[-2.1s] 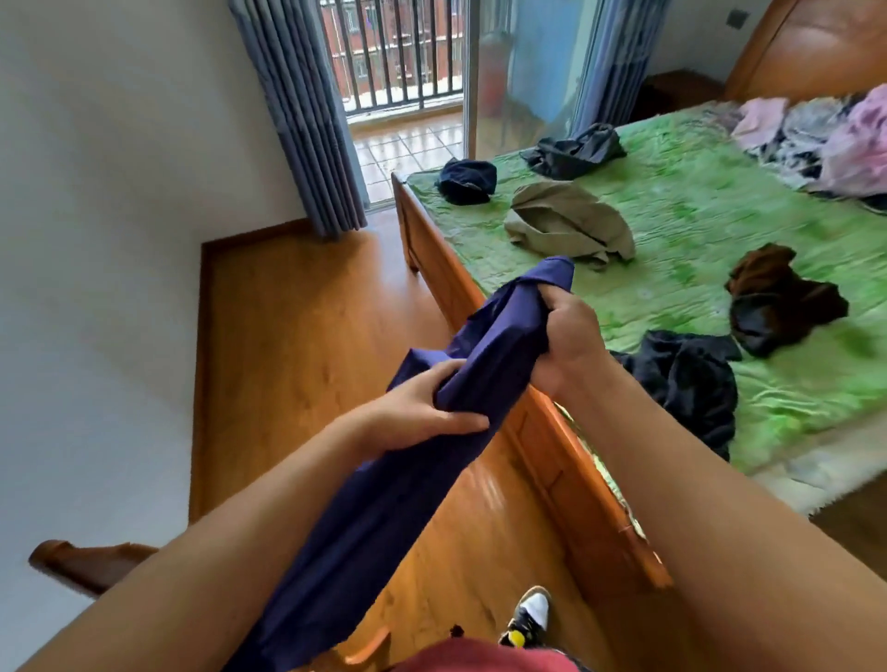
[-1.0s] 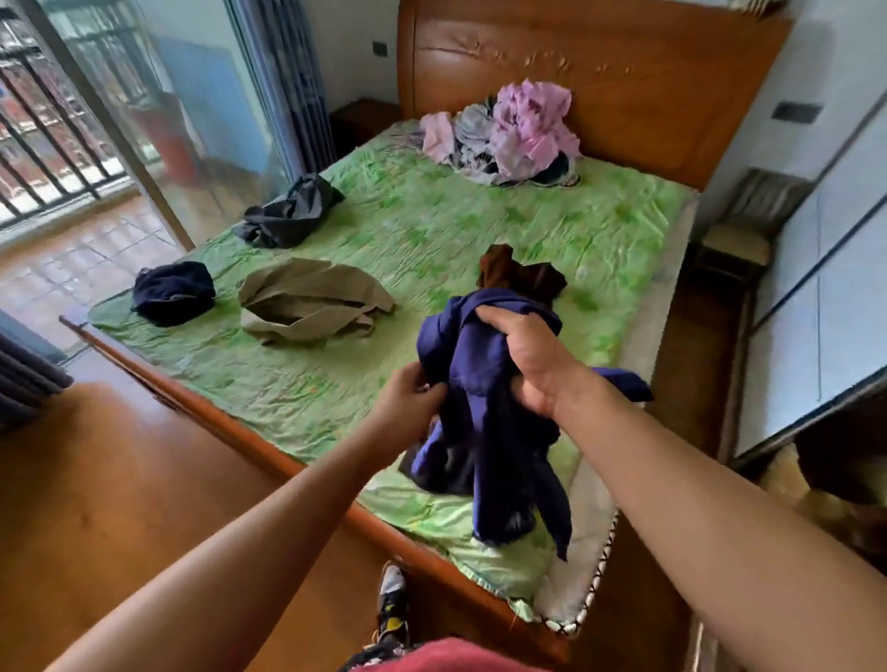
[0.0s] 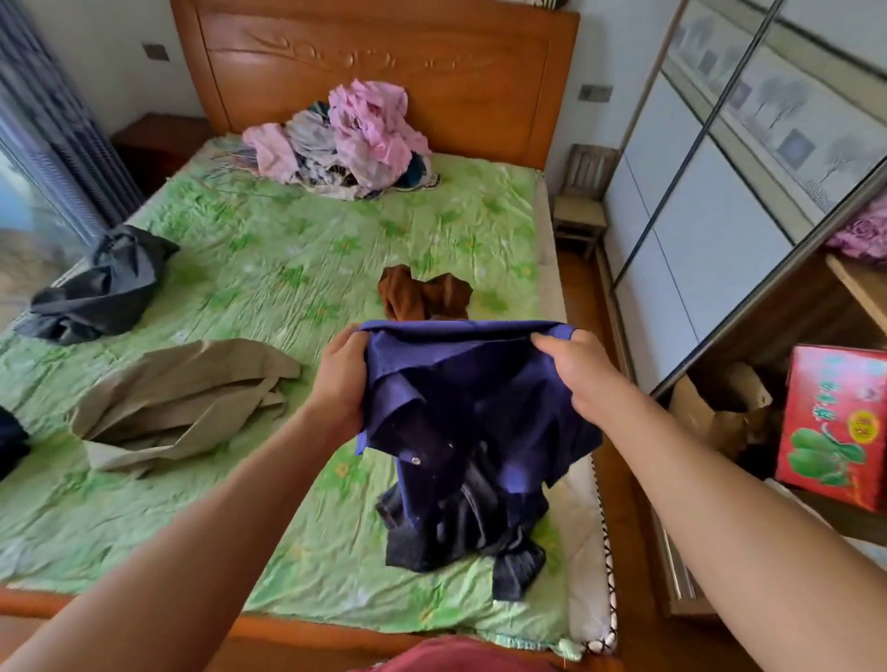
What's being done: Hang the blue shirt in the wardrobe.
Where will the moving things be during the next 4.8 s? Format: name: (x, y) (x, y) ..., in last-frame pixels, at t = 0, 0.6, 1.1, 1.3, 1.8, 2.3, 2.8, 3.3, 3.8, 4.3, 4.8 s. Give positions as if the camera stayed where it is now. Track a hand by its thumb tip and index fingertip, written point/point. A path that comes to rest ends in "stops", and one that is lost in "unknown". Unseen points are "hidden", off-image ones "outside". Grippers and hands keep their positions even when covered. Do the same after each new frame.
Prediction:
blue button-up shirt: (468, 402) (472, 403) (484, 407) (474, 405) (470, 408) (471, 410) (446, 446) (478, 427) (454, 431) (446, 393) (436, 406)
left hand: (373, 340)/(390, 333) (440, 356)/(431, 335) (454, 328)/(470, 327) (439, 313)/(454, 315) (497, 410)/(479, 376) (464, 357)/(464, 364) (469, 327)/(458, 328) (446, 355)/(444, 340) (438, 377)/(448, 343) (331, 344)/(333, 319) (361, 312)/(380, 282)
right hand: (527, 336)/(527, 338) (526, 294)/(513, 307) (499, 299)/(478, 316) (482, 334)/(471, 326) (509, 295)/(495, 293) (534, 297)/(526, 295) (474, 345)/(463, 341) (527, 330)/(520, 303) (487, 321)/(494, 332) (602, 298)/(599, 293) (543, 338)/(559, 329)

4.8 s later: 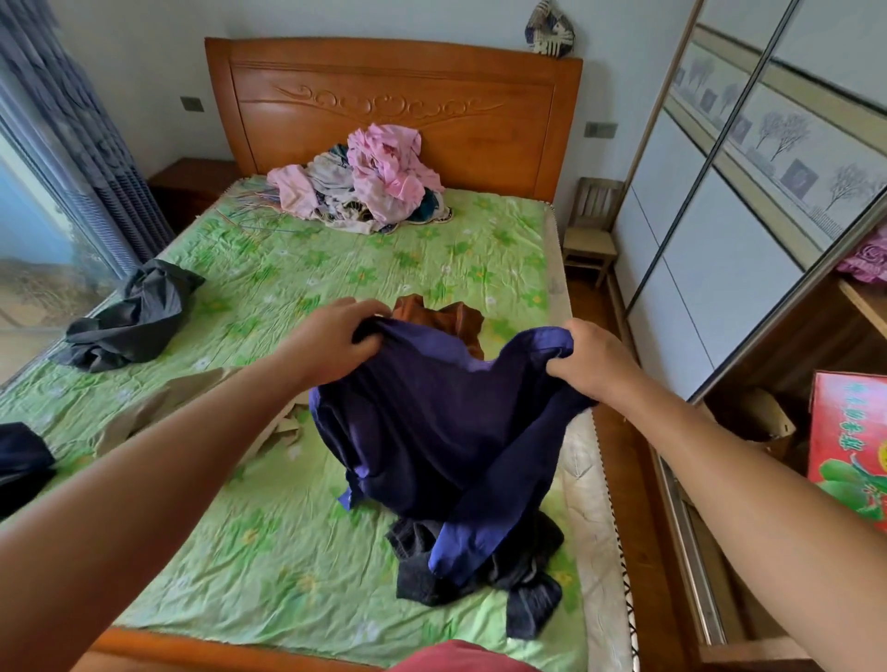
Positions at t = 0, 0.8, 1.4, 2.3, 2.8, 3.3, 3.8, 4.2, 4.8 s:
blue button-up shirt: (446, 430) (575, 351) (817, 393) outside outside outside outside outside outside
left hand: (374, 338)/(392, 310) (512, 252)/(511, 183) (713, 217)/(707, 222) outside outside outside outside outside outside
right hand: (550, 362)/(566, 354) (840, 207)/(814, 189) outside outside outside outside outside outside outside

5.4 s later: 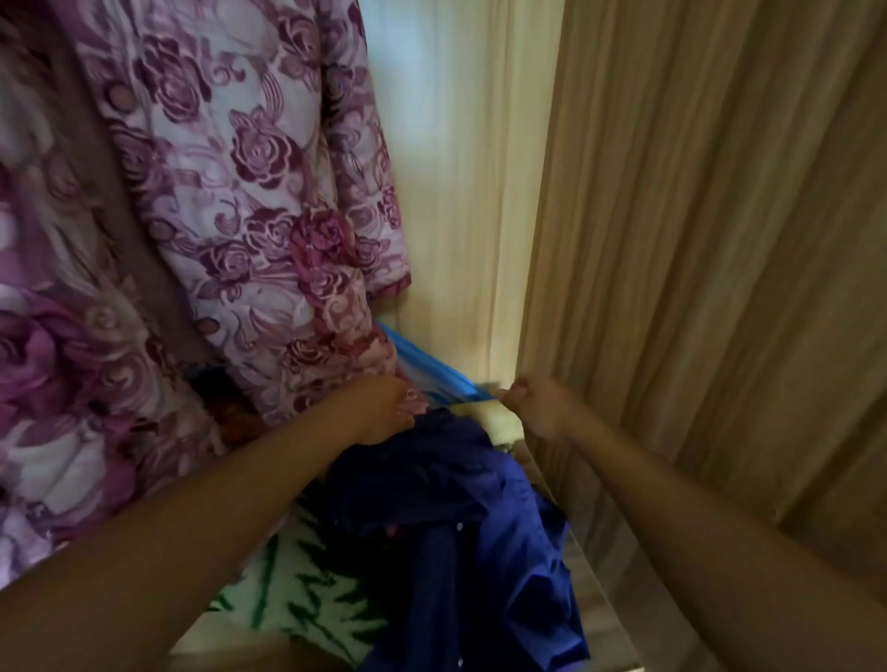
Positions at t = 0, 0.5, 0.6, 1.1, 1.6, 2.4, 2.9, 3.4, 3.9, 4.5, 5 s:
blue button-up shirt: (464, 533) (464, 533) (464, 533) (464, 533) (464, 533) (464, 533) (457, 580) (482, 550) (495, 473) (500, 401) (499, 362)
blue wire hanger: outside outside outside outside outside (379, 329) (404, 451) (425, 456) (461, 358) (429, 276) (466, 220)
left hand: (412, 413)/(394, 414) (479, 116)/(464, 98) (494, 27)/(473, 14) outside outside (424, 271)/(419, 292) (439, 410)/(423, 420) (449, 406)/(450, 429) (474, 312)/(479, 320) (437, 347)/(444, 331) (376, 312)/(389, 309)
right hand: (495, 390)/(511, 409) (563, 73)/(588, 103) outside/(620, 7) outside outside (542, 319)/(523, 343) (515, 545)/(545, 499) (546, 416)/(533, 409) (520, 295)/(503, 306) (508, 235)/(509, 244) (543, 192)/(544, 204)

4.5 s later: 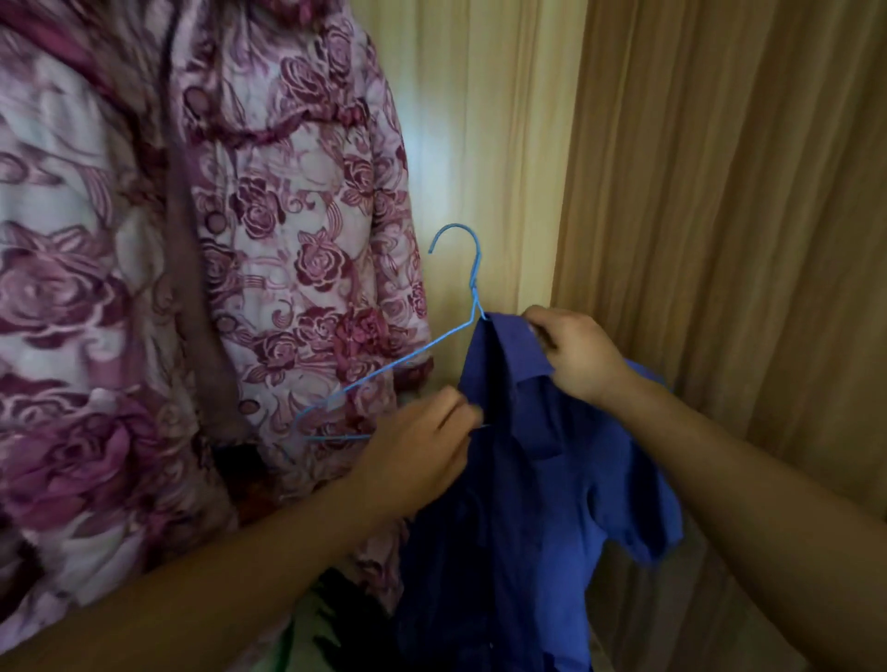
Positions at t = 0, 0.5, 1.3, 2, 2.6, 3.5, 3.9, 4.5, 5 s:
blue button-up shirt: (527, 499) (523, 457) (470, 397) (553, 240) (610, 118) (634, 94) (632, 117) (465, 408) (465, 408)
blue wire hanger: (457, 371) (493, 324) (477, 247) (578, 25) outside outside outside outside hidden
left hand: (463, 438)/(470, 422) (403, 399)/(415, 395) (343, 180)/(323, 193) (518, 27)/(500, 40) outside outside (546, 32)/outside (405, 316)/(398, 316) outside
right hand: (528, 335)/(529, 342) (559, 301)/(560, 312) (575, 214)/(574, 202) (658, 53)/(649, 62) outside outside outside (489, 298)/(482, 269) (355, 589)/(341, 522)

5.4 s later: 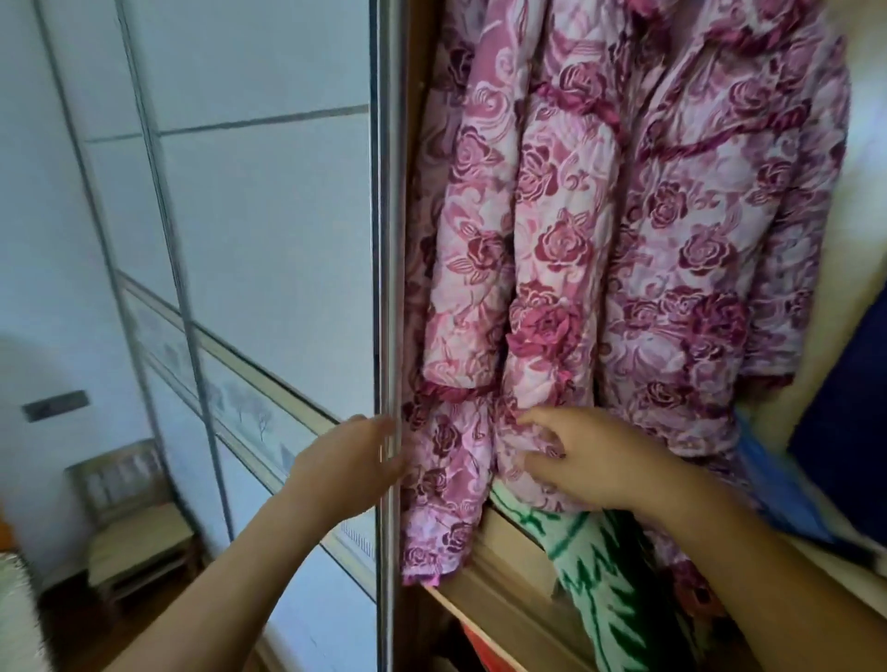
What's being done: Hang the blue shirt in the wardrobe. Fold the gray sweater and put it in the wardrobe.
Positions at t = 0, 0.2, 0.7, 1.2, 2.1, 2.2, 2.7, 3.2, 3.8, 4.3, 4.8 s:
white sliding wardrobe door: (284, 277) (274, 266) (286, 265) (434, 302) (766, 397) (783, 404) (881, 444) outside outside stops
left hand: (415, 450)/(399, 433) (386, 417)/(371, 400) (420, 431)/(407, 427) (553, 570)/(557, 549) outside outside outside outside unknown
right hand: (513, 454)/(514, 416) (467, 407)/(479, 379) (400, 331)/(446, 281) (605, 405)/(634, 361) unknown

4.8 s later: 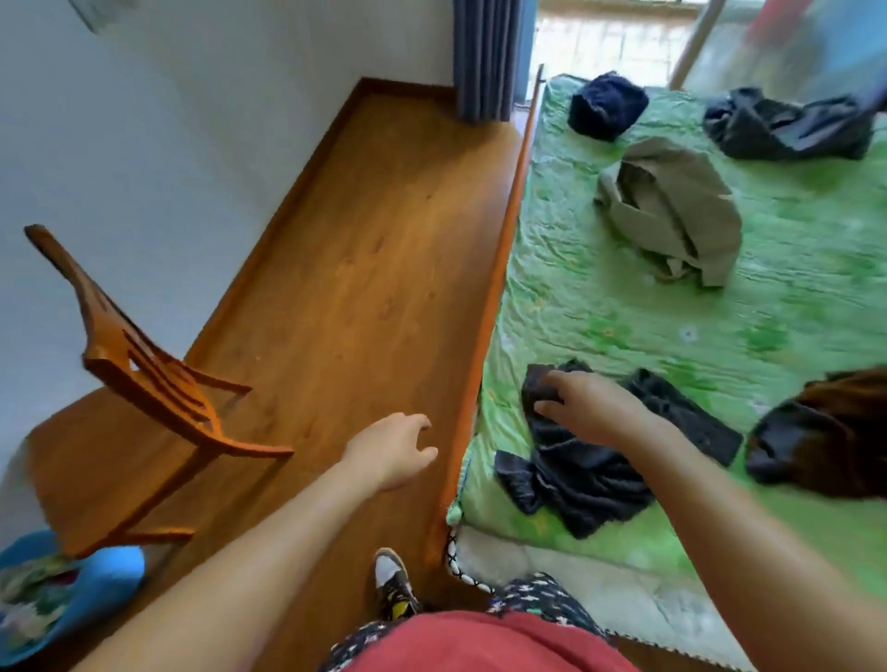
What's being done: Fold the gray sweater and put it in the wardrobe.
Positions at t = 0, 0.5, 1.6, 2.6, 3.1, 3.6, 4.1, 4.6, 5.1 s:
dark gray sweater: (603, 457) (603, 457) (614, 444) (696, 391) (726, 347) (883, 118) outside (798, 192) (840, 80)
left hand: (438, 445)/(429, 421) (539, 455)/(535, 440) (599, 398)/(597, 384) (687, 321)/(710, 300) (682, 248)/(666, 232) outside outside (702, 95)/(703, 72) outside
right hand: (537, 402)/(541, 386) (643, 473)/(652, 458) (649, 440)/(664, 457) (733, 339)/(726, 329) (868, 314)/outside outside outside outside outside

